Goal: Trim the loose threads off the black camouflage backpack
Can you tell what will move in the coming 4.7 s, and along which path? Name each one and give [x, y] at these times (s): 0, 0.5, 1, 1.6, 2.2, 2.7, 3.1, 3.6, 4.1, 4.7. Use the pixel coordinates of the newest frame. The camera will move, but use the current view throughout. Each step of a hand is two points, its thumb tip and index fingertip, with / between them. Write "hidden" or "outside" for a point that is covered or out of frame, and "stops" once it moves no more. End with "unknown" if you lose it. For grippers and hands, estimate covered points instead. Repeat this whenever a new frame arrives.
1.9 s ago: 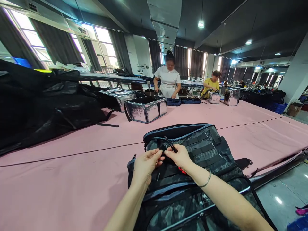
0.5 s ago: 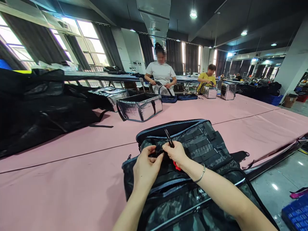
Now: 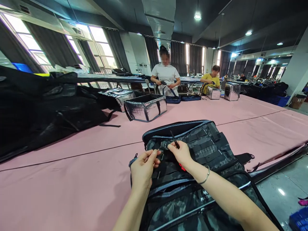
black and red thread snips: [176, 144] [165, 150] [163, 150] [165, 149] [165, 147] [171, 143] [171, 145] [166, 146] stops
left hand: [158, 150]/[158, 152] [157, 151]/[154, 153] [159, 153]/[157, 154] [159, 153]/[157, 154] [158, 153]/[157, 155] [150, 152]/[150, 155] [148, 154]/[148, 157] [150, 154]/[150, 156] [144, 155]/[146, 159] [146, 155]/[148, 158]
right hand: [168, 145]/[171, 147] [165, 153]/[165, 150] [163, 153]/[163, 150] [165, 151]/[165, 148] [165, 151]/[165, 149] [170, 145]/[169, 145] [169, 145]/[168, 147] [164, 147]/[164, 147] stops

